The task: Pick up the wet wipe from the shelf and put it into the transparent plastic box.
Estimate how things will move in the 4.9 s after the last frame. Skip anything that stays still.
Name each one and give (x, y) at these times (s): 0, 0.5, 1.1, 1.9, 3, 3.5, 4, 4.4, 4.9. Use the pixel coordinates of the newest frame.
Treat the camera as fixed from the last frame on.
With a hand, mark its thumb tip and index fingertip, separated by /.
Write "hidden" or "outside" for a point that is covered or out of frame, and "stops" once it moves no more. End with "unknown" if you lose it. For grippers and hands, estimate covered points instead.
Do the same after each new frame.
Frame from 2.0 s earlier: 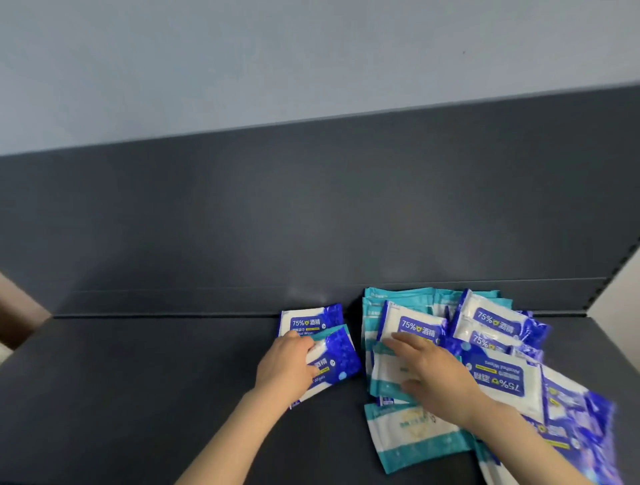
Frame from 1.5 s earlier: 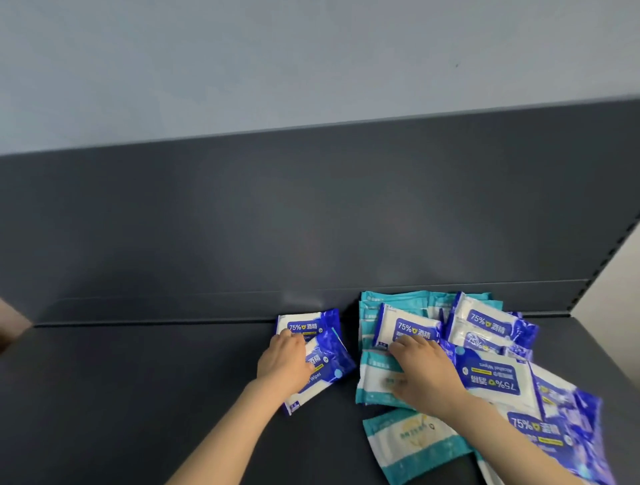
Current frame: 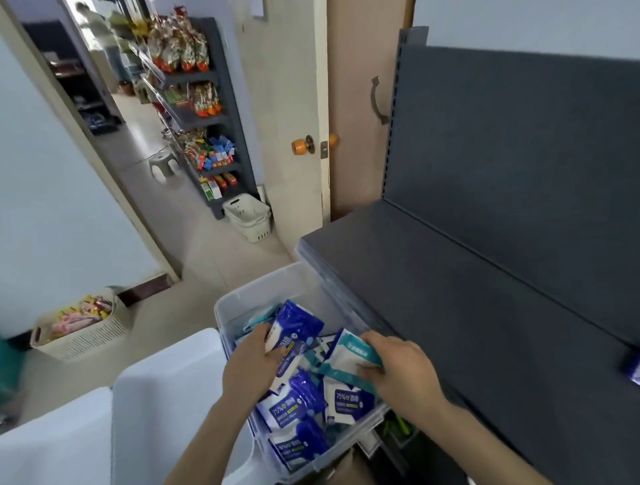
bunch of blue and teal wet wipe packs: (286, 342) (264, 334) (246, 314) hidden hidden hidden hidden hidden (336, 339)
bunch of teal and blue wet wipe packs: (354, 362) (326, 392) (333, 391) hidden hidden hidden hidden hidden (336, 392)
bunch of teal and blue wet wipe packs: outside outside outside outside outside outside outside outside (505, 355)
bunch of blue and teal wet wipe packs: outside outside outside outside outside outside outside outside (544, 369)
left hand: (281, 342)/(277, 333) (262, 338)/(258, 335) (288, 324)/(292, 309) outside outside outside outside outside (492, 343)/(467, 329)
right hand: (357, 364)/(355, 342) (325, 384)/(324, 365) (337, 358)/(332, 336) outside outside outside outside outside (575, 377)/(569, 351)

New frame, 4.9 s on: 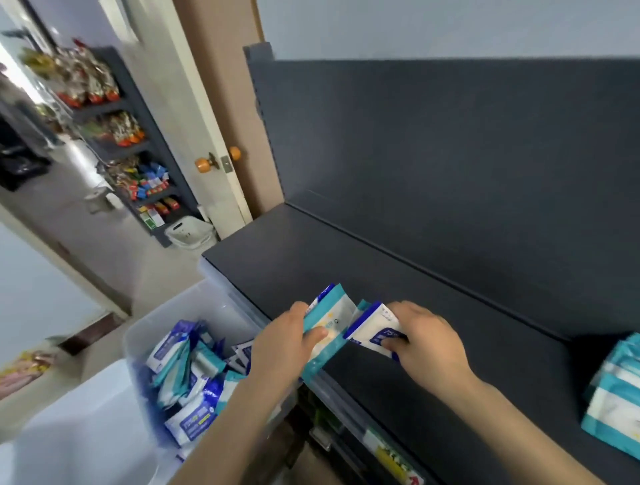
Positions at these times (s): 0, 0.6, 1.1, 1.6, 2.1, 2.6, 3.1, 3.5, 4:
bunch of teal and blue wet wipe packs: (325, 328) (168, 341) (177, 345) (172, 338) (163, 350) stops
bunch of blue and teal wet wipe packs: (380, 332) (186, 343) (200, 349) (191, 339) hidden hidden hidden hidden hidden
left hand: (326, 320)/(310, 311) (150, 334)/(141, 331) (160, 334)/(156, 340) (162, 333)/(165, 319) (241, 317)/(249, 301) (451, 382)/(463, 356) outside outside outside
right hand: (384, 334)/(379, 312) (209, 342)/(211, 330) (219, 351)/(221, 343) (208, 349)/(209, 328) (280, 335)/(290, 305) (544, 457)/(553, 406) outside outside outside

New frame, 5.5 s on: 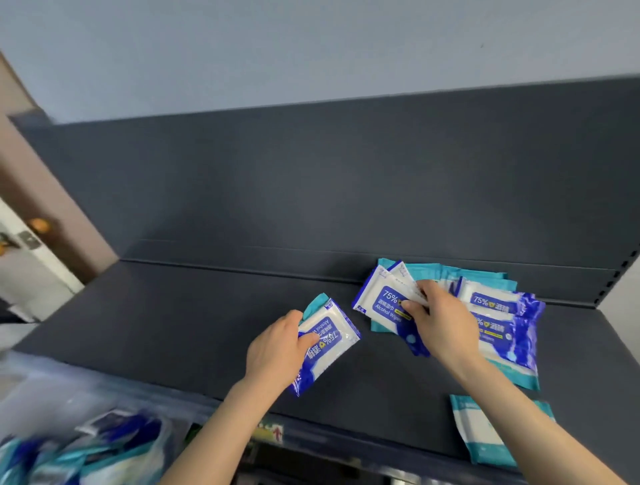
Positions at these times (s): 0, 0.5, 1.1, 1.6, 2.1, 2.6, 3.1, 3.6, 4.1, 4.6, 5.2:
bunch of blue and teal wet wipe packs: (322, 342) (202, 368) (57, 466) outside (12, 480) outside outside stops
bunch of blue alcohol wipe packs: (394, 304) (264, 333) (110, 403) (37, 452) (55, 457) (32, 441) (21, 439) stops
bunch of teal and blue wet wipe packs: (492, 431) (492, 431) (492, 431) (492, 431) (492, 431) (492, 431) (492, 431) (492, 431) (499, 435) (480, 336) (485, 329)
left hand: (317, 329)/(301, 326) (176, 358)/(166, 356) outside outside outside outside (80, 388)/(86, 368) (253, 350)/(258, 331) (383, 352)/(383, 334) (406, 317)/(408, 279) (410, 319)/(395, 289)
right hand: (408, 295)/(417, 293) (276, 320)/(282, 314) (111, 387)/(115, 377) (29, 438)/(38, 431) (38, 443)/(51, 435) (26, 438)/(28, 420) (124, 379)/(135, 341) (320, 364)/(320, 327) (490, 419)/(478, 387) (475, 339)/(475, 296) (477, 326)/(483, 302)

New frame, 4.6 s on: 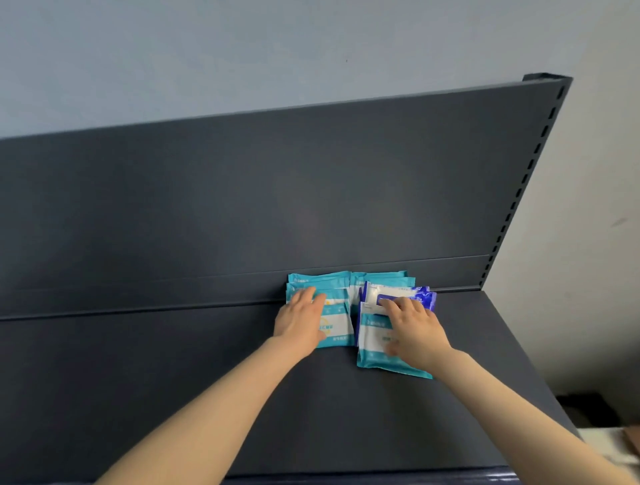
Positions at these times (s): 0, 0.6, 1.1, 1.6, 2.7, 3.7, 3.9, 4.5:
bunch of teal wet wipe packs: (325, 324) (320, 329) (234, 339) (61, 422) outside outside outside hidden
bunch of teal and blue wet wipe packs: (390, 338) (393, 331) (302, 325) (127, 390) outside outside outside hidden
left hand: (323, 331)/(322, 291) (324, 333)/(308, 304) (228, 341)/(208, 333) (31, 429)/(18, 417) outside outside outside (148, 402)/(156, 368)
right hand: (385, 342)/(382, 299) (384, 330)/(388, 305) (305, 323)/(316, 298) (157, 377)/(165, 350) outside outside outside (215, 396)/(219, 355)

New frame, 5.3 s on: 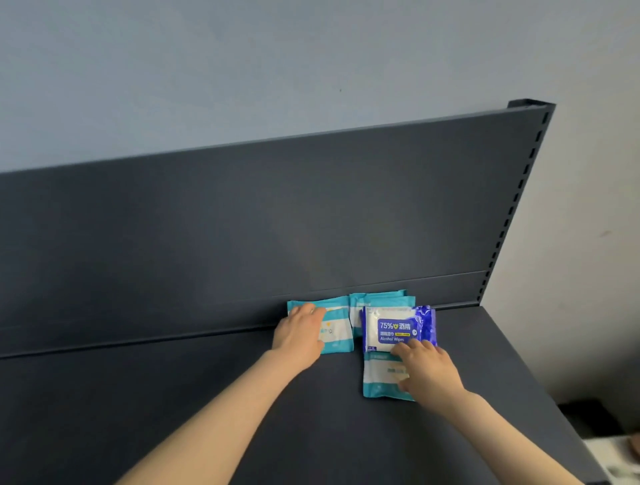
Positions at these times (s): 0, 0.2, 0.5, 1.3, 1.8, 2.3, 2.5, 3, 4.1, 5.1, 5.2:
bunch of teal wet wipe packs: (325, 325) (327, 333) (327, 344) (318, 360) (238, 385) (126, 457) outside outside outside hidden hidden
bunch of teal and blue wet wipe packs: (393, 375) (391, 387) (389, 377) (381, 352) (307, 359) (217, 401) (164, 432) outside outside hidden hidden
left hand: (321, 335)/(323, 304) (325, 341)/(326, 310) (324, 347)/(323, 320) (317, 359)/(298, 335) (235, 376)/(213, 379) (107, 454)/(75, 466) outside outside outside (199, 409)/(199, 385) (232, 393)/(231, 370)
right hand: (396, 378)/(389, 343) (396, 386)/(386, 354) (395, 370)/(389, 346) (380, 349)/(392, 342) (301, 349)/(313, 334) (197, 400)/(209, 374) (126, 444)/(142, 413) outside outside (274, 401)/(277, 354) (314, 386)/(314, 347)

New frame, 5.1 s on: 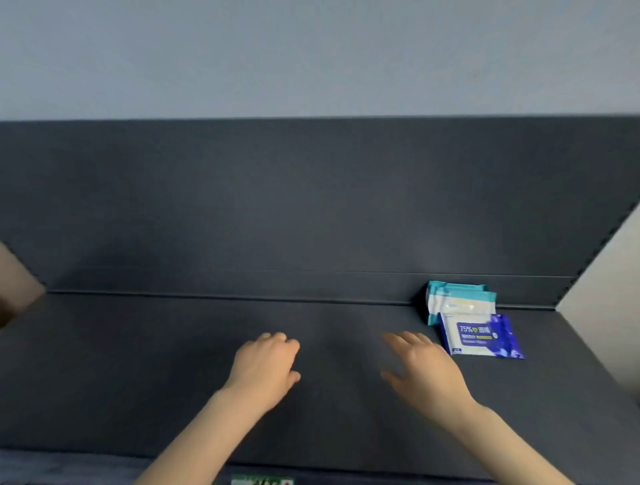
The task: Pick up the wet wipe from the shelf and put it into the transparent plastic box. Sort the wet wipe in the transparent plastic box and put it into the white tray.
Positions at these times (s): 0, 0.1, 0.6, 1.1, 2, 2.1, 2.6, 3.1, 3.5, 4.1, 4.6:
bunch of teal wet wipe packs: (460, 301) (460, 301) (462, 306) (449, 323) (443, 332) (430, 330) (319, 358) outside outside outside outside
blue alcohol wipe pack: (480, 335) (480, 335) (476, 350) (489, 365) (498, 353) (486, 349) (388, 359) outside outside outside outside
left hand: (303, 365)/(298, 343) (332, 355)/(327, 335) (446, 303)/(451, 287) (459, 323)/(437, 304) (454, 337)/(439, 333) (438, 334)/(424, 334) (320, 363)/(307, 363) outside outside outside outside
right hand: (379, 367)/(377, 325) (413, 360)/(410, 324) (483, 351)/(475, 317) (494, 363)/(491, 334) (511, 351)/(512, 336) (502, 347)/(503, 334) (398, 357)/(393, 339) outside/(160, 479) outside outside outside

